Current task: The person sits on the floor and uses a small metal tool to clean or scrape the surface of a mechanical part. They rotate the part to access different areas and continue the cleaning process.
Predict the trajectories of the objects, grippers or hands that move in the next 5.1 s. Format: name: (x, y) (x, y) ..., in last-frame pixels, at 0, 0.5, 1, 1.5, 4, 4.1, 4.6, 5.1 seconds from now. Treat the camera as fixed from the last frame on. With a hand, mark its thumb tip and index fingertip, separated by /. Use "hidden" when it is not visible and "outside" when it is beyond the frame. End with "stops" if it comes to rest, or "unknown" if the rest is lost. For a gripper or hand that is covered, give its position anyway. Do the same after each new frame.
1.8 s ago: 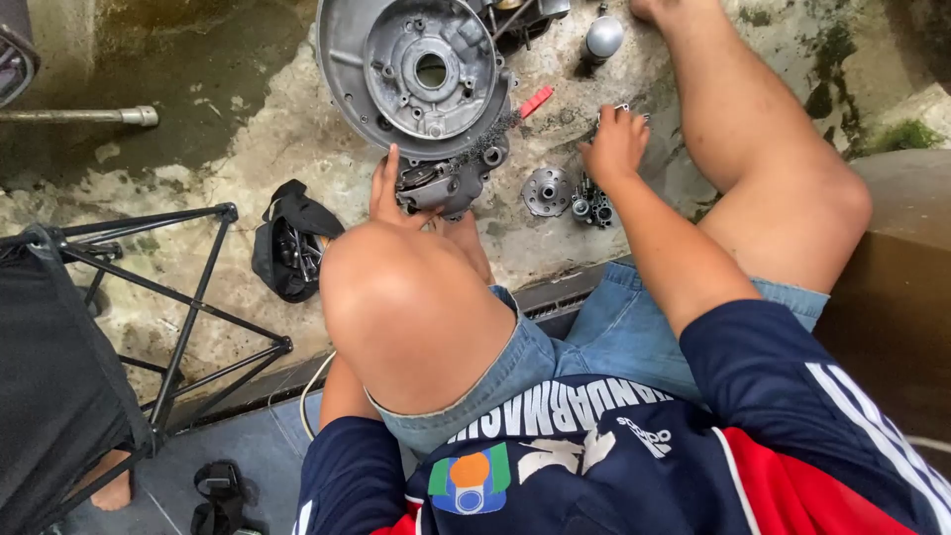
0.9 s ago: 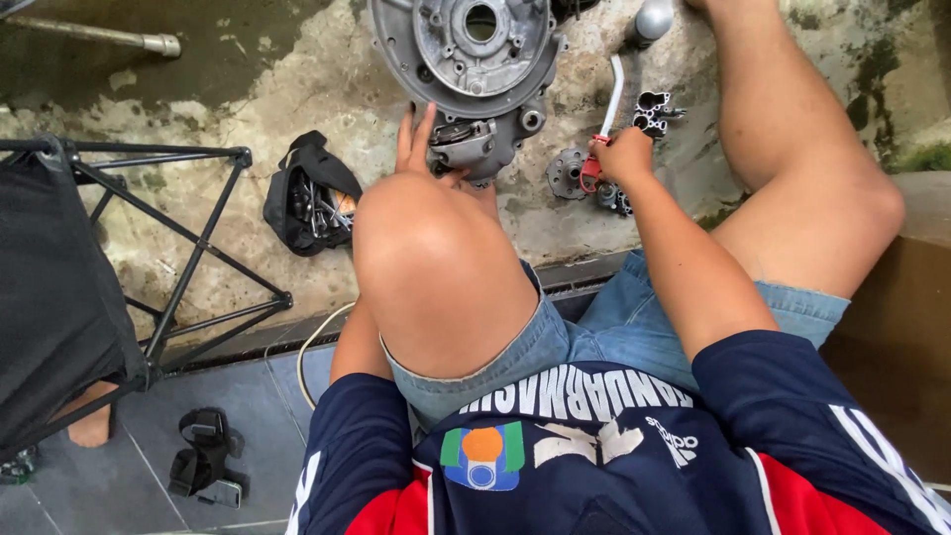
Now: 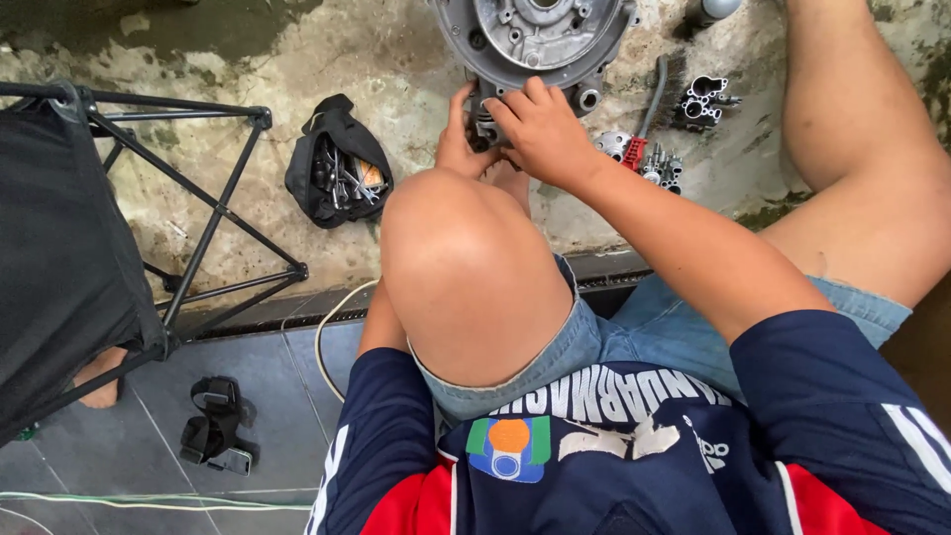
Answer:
gray metal gear selector housing with toothed disc: (489, 122) (492, 121) (464, 130) (648, 67) hidden (786, 270) (707, 400) outside
left hand: (506, 146)/(475, 83) (510, 148)/(473, 83) (509, 150)/(473, 87) (508, 144)/(470, 80) (413, 343)/(387, 306) (407, 335)/(384, 301) (367, 353)/(337, 333) outside/(603, 506)
right hand: (511, 145)/(493, 102) (510, 150)/(490, 101) (437, 141)/(446, 99) (650, 61)/(645, 29) (698, 200)/(724, 186) (758, 280)/(808, 205) (668, 437)/(735, 354) outside

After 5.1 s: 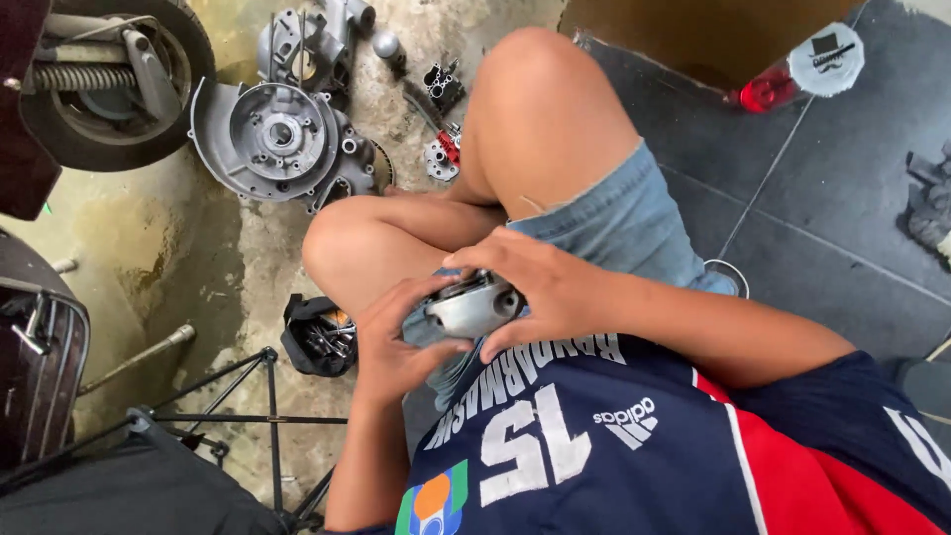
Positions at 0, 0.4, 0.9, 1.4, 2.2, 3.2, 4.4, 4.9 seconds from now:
gray metal gear selector housing with toothed disc: (474, 305) (367, 211) (356, 169) (341, 202) (181, 155) (342, 144) (429, 179) (447, 157)
left hand: (486, 353)/(452, 276) (380, 247)/(325, 205) (337, 199)/(322, 170) (329, 228)/(310, 207) (185, 201)/(142, 164) (339, 173)/(294, 145) (409, 193)/(399, 167) (417, 161)/(419, 142)
right hand: (483, 365)/(446, 262) (642, 94)/(641, 89) (698, 320)/(708, 306) (693, 265)/(704, 235) (553, 215)/(533, 172) (469, 225)/(470, 220) unknown

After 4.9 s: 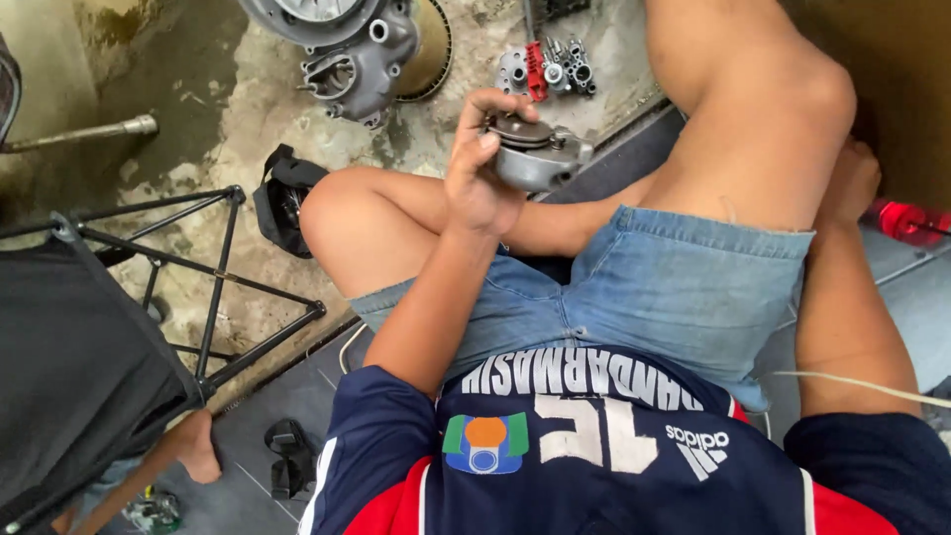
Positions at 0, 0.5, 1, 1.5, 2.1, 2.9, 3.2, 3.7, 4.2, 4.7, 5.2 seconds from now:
gray metal gear selector housing with toothed disc: (535, 153) (578, 99) (485, 207) (496, 204) (512, 172) (516, 172) (517, 174) (588, 188) (542, 132) (520, 157) (498, 183)
thin metal pick: hidden hidden (603, 233) (607, 207) (603, 196) (595, 200) (595, 206) (700, 134) (637, 110) (602, 290) (568, 306)
left hand: (495, 140)/(510, 109) (529, 122)/(537, 34) (445, 241)/(431, 187) (470, 245)/(457, 195) (467, 164)/(476, 110) (454, 150)/(485, 101) (442, 160)/(476, 83) (459, 191)/(494, 82) (480, 111)/(559, 57) (472, 180)/(483, 95) (462, 215)/(465, 115)
right hand: (838, 154)/(832, 162) (890, 331)/(884, 301) (635, 256)/(622, 230) (661, 231)/(611, 210) (661, 222)/(611, 204) (657, 225)/(604, 208) (641, 216)/(613, 206) (646, 206)/(629, 147) (648, 152)/(659, 97) (623, 316)/(605, 291) (592, 355)/(589, 333)

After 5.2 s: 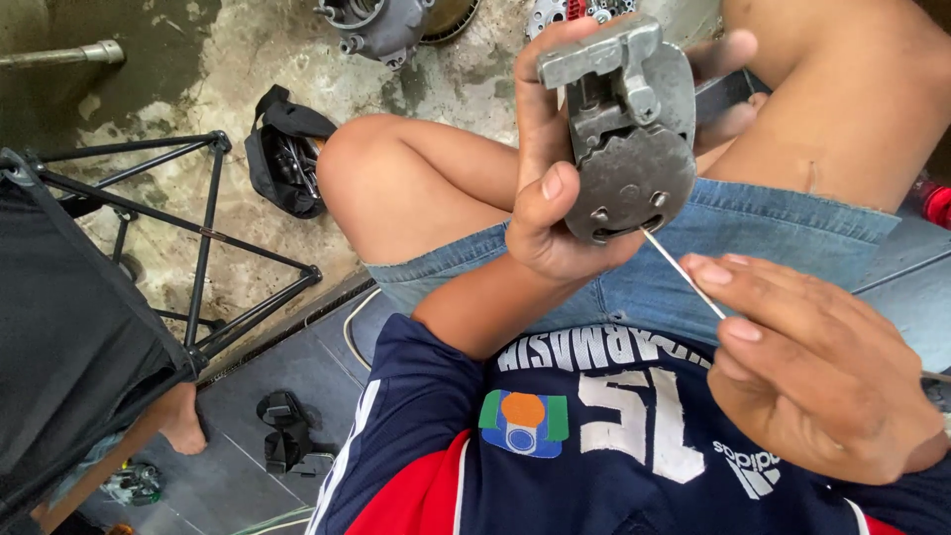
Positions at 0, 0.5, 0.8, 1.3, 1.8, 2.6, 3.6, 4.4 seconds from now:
gray metal gear selector housing with toothed disc: (624, 131) (628, 141) (632, 147) (626, 142) (633, 129) (633, 105) (620, 113) (617, 125)
thin metal pick: (698, 290) (674, 287) (703, 278) (693, 272) (682, 273) (691, 234) (675, 238) (733, 229)
left hand: (570, 171)/(588, 37) (569, 186)/(594, 47) (575, 196)/(589, 57) (571, 172)/(591, 48) (580, 151)/(614, 31) (577, 111)/(586, 22) (573, 139)/(566, 29) (597, 150)/(583, 44)
right hand: (728, 350)/(736, 324) (700, 323)/(707, 305) (722, 311)/(722, 290) (722, 293)/(725, 280) (713, 293)/(713, 281) (718, 268)/(704, 250) (719, 264)/(701, 250) (728, 225)/(712, 218)

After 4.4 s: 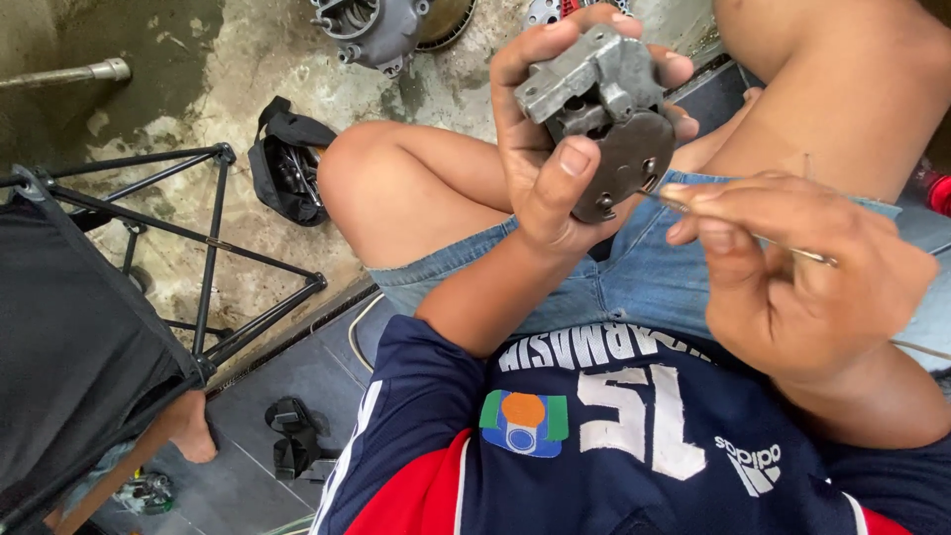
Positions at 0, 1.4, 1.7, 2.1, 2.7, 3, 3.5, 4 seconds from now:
gray metal gear selector housing with toothed disc: (602, 122) (597, 68) (605, 67) (620, 81) (625, 92) (614, 101) (624, 111) (633, 119)
thin metal pick: (721, 221) (693, 205) (701, 199) (740, 170) (718, 213) (675, 209) (708, 200) (734, 209)
left hand: (583, 147)/(565, 45) (554, 83)/outside (583, 85)/outside (564, 113)/(550, 9) (578, 124)/(573, 17) (566, 109)/(579, 23) (585, 152)/(598, 22) (606, 153)/(620, 32)
right hand: (716, 217)/(700, 211) (722, 244)/(712, 223) (735, 238)/(734, 227) (776, 220)/(770, 201) (743, 251)/(739, 234) (684, 225)/(667, 219) (732, 240)/(721, 225) (768, 230)/(748, 217)

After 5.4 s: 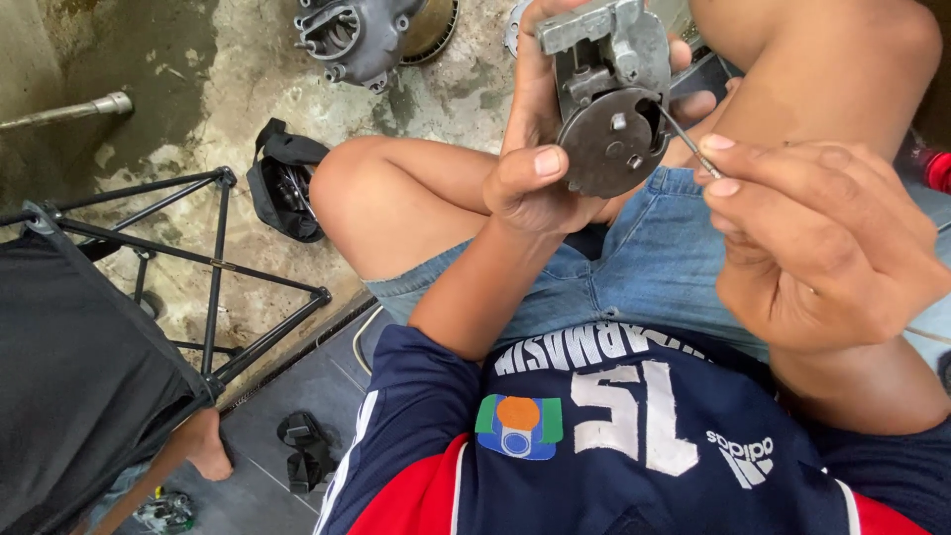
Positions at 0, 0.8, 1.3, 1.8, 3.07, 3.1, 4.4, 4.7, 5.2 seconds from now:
gray metal gear selector housing with toothed disc: (611, 97) (613, 110) (610, 111) (613, 100) (596, 117) (595, 117) (603, 117) (596, 101) (573, 93)
thin metal pick: (703, 160) (707, 173) (692, 180) (688, 167) (699, 205) (690, 203) (662, 188) (685, 177) (698, 152)
left hand: (563, 156)/(581, 15) (560, 178)/(591, 22) (562, 187)/(584, 30) (568, 170)/(592, 14) (532, 139)/(596, 22) (532, 139)/(595, 22) (553, 146)/(605, 32) (552, 132)/(598, 13) (535, 121)/outside
right hand: (722, 207)/(720, 186) (742, 212)/(728, 201) (711, 222)/(700, 213) (708, 208)/(696, 200) (731, 219)/(722, 213) (721, 222)/(712, 217) (700, 202)/(685, 185) (708, 187)/(692, 179) (698, 151)/(674, 147)

